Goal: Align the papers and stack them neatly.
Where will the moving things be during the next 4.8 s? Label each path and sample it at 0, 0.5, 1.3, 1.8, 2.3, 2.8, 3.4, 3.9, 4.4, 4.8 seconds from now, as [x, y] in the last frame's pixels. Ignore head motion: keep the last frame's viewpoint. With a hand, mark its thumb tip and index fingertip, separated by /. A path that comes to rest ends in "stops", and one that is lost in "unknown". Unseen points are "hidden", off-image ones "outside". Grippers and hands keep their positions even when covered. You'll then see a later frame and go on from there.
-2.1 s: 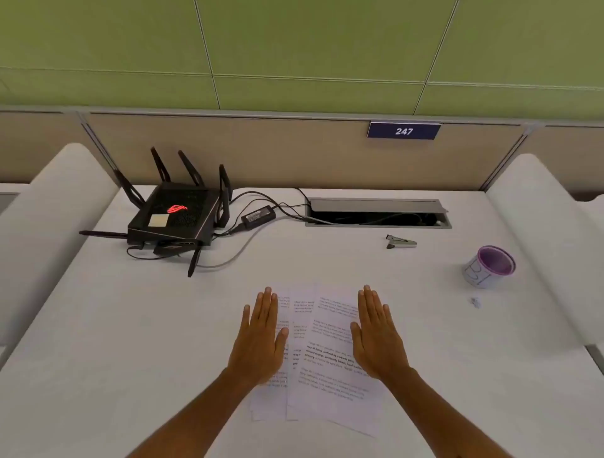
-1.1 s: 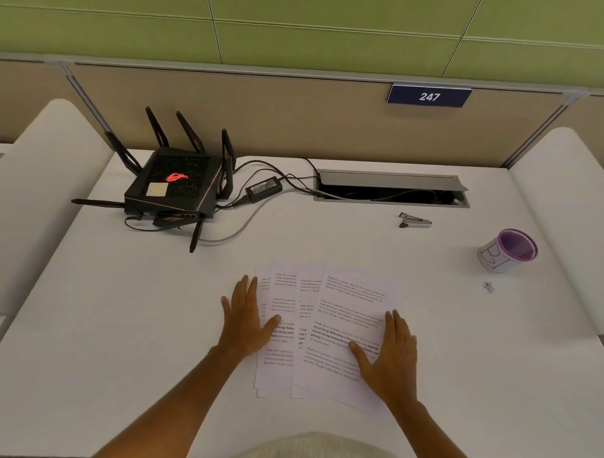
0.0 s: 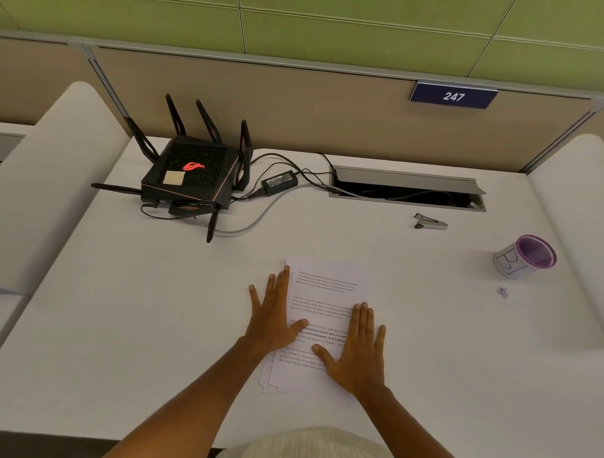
stack of printed papers: [318, 328] [319, 327] [333, 321] [343, 313] [355, 296] [355, 295] [314, 287] [339, 324] [356, 283] [346, 293]
left hand: [311, 318]/[285, 269] [304, 308]/[275, 268] [307, 302]/[299, 281] [308, 291]/[307, 276] [326, 293]/[308, 267] [328, 297]/[313, 277] [299, 300]/[292, 288] [261, 300]/[269, 293] [293, 288]/[286, 273] [296, 300]/[283, 285]
right hand: [315, 343]/[359, 307] [314, 345]/[359, 310] [363, 320]/[370, 308] [376, 305]/[379, 297] [376, 308]/[389, 288] [376, 308]/[386, 292] [376, 331]/[371, 314] [397, 327]/[394, 316] [409, 306]/[412, 294] [395, 308]/[398, 294]

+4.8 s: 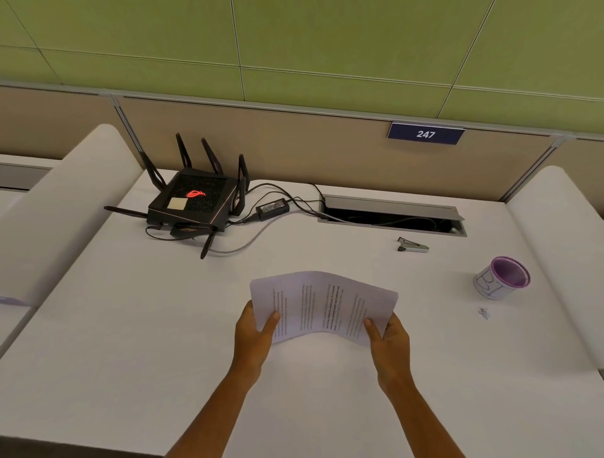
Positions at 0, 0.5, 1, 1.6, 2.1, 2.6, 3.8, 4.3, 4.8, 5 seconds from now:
stack of printed papers: [323, 304] [322, 308] [308, 311] [318, 343] [335, 297] [332, 304] [312, 315] [316, 318] [324, 308] [326, 302]
left hand: [276, 310]/[266, 296] [273, 314]/[268, 304] [277, 333]/[268, 318] [263, 322]/[271, 319] [292, 299]/[288, 289] [302, 312]/[291, 294] [282, 327]/[282, 317] [267, 307]/[266, 298] [282, 321]/[273, 311] [280, 315]/[272, 304]
right hand: [370, 320]/[373, 307] [368, 324]/[370, 313] [360, 333]/[358, 320] [350, 339]/[348, 324] [366, 312]/[366, 298] [355, 321]/[359, 306] [347, 334]/[352, 323] [368, 314]/[366, 309] [365, 325]/[368, 315] [372, 319]/[374, 310]

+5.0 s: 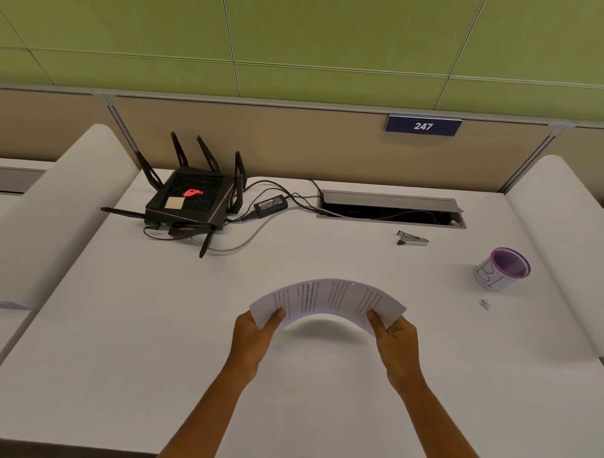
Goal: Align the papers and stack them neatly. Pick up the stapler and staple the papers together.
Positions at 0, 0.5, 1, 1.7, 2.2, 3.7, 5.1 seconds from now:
stack of printed papers: [327, 297] [321, 316] [326, 344] [328, 351] [327, 340] [319, 340] [310, 374]
small metal stapler: [412, 239] [412, 239] [412, 239] [412, 239] [412, 239] [384, 247] [310, 306]
left hand: [281, 312]/[273, 302] [281, 334]/[275, 323] [280, 339]/[281, 320] [311, 295]/[315, 295] [311, 288]/[317, 289] [302, 294]/[306, 290] [303, 310]/[306, 313]
right hand: [372, 314]/[375, 305] [374, 302]/[372, 296] [356, 299]/[353, 297] [347, 302]/[344, 296] [377, 273]/[380, 268] [375, 252]/[376, 241] [315, 311]/[312, 297]

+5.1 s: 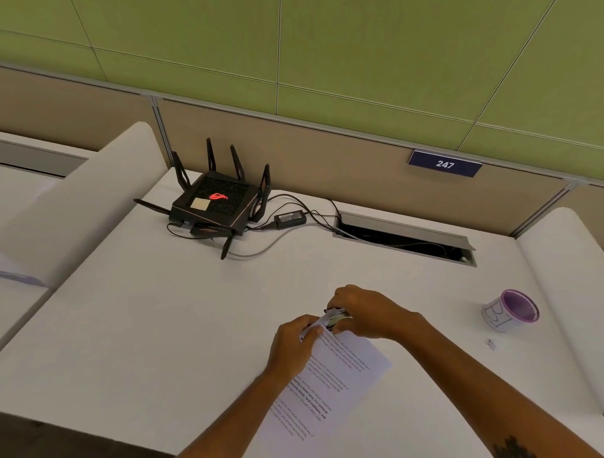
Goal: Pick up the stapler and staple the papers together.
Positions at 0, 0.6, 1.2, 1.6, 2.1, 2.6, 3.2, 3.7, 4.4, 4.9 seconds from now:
stack of printed papers: [319, 387] [316, 393] [327, 397] [324, 389] [318, 365] [344, 346] [347, 318] [339, 315] [324, 327] [316, 301]
small metal stapler: [327, 319] [328, 326] [330, 326] [334, 318] [366, 299] [359, 319] [392, 315] [381, 324] [383, 348] [368, 316]
left hand: [318, 323]/[319, 326] [332, 331]/[328, 316] [334, 325]/[329, 331] [334, 321]/[333, 308] [316, 302]/[315, 295] [329, 302]/[341, 293] [351, 339]/[337, 297] [335, 331]/[327, 298] [295, 318]/[299, 297] [288, 300]/[287, 279]
right hand: [331, 325]/[328, 311] [332, 321]/[327, 314] [342, 323]/[335, 320] [337, 322]/[332, 311] [357, 310]/[365, 290] [340, 313]/[346, 300] [363, 306]/[362, 312] [352, 310]/[353, 311] [360, 341]/[363, 336] [347, 312]/[352, 308]

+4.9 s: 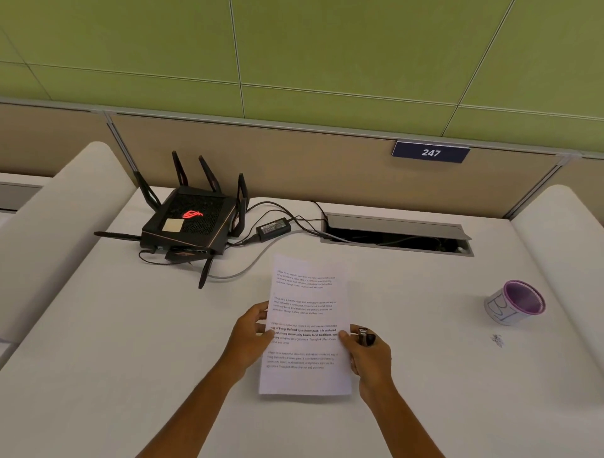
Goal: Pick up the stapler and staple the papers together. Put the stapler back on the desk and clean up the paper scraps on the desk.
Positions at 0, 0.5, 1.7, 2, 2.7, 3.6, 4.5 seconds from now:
stack of printed papers: [307, 326] [299, 289] stops
small metal stapler: [365, 337] [348, 294] [344, 291] [363, 294] [425, 275] [431, 263] [442, 268]
left hand: [276, 328]/[274, 304] [271, 291]/[270, 273] [274, 294]/[257, 270] [298, 306]/[279, 280] [364, 333]/[339, 304] [386, 342]/[358, 311] [470, 386]/[437, 343]
right hand: [342, 333]/[348, 327] [331, 297]/[335, 296] [334, 294]/[339, 290] [358, 300]/[361, 290] [425, 287]/[423, 275] [424, 279]/[430, 259] [496, 377]/[510, 351]

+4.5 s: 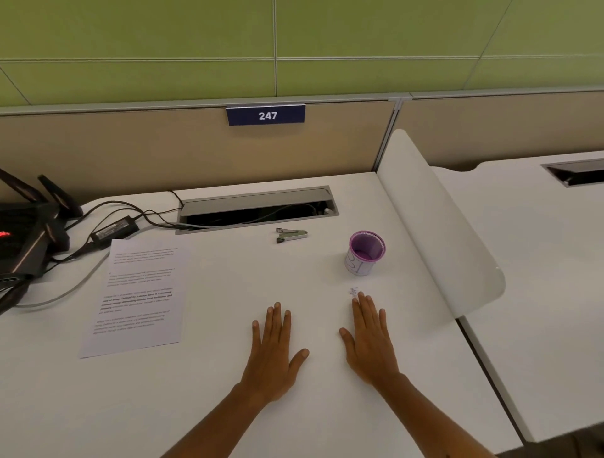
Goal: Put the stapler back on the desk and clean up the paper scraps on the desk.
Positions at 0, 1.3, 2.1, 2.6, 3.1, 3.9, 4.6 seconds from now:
small paper scraps: [354, 292] hidden hidden [362, 281] [381, 250] hidden hidden
left hand: [305, 348]/[286, 311] [320, 357]/[293, 310] stops
right hand: [345, 329]/[358, 300] [349, 303]/[343, 286] [355, 306]/[346, 300] [363, 287]/[363, 279] [384, 252]/[385, 245] [373, 247]/[371, 242] [378, 245]/[377, 241]

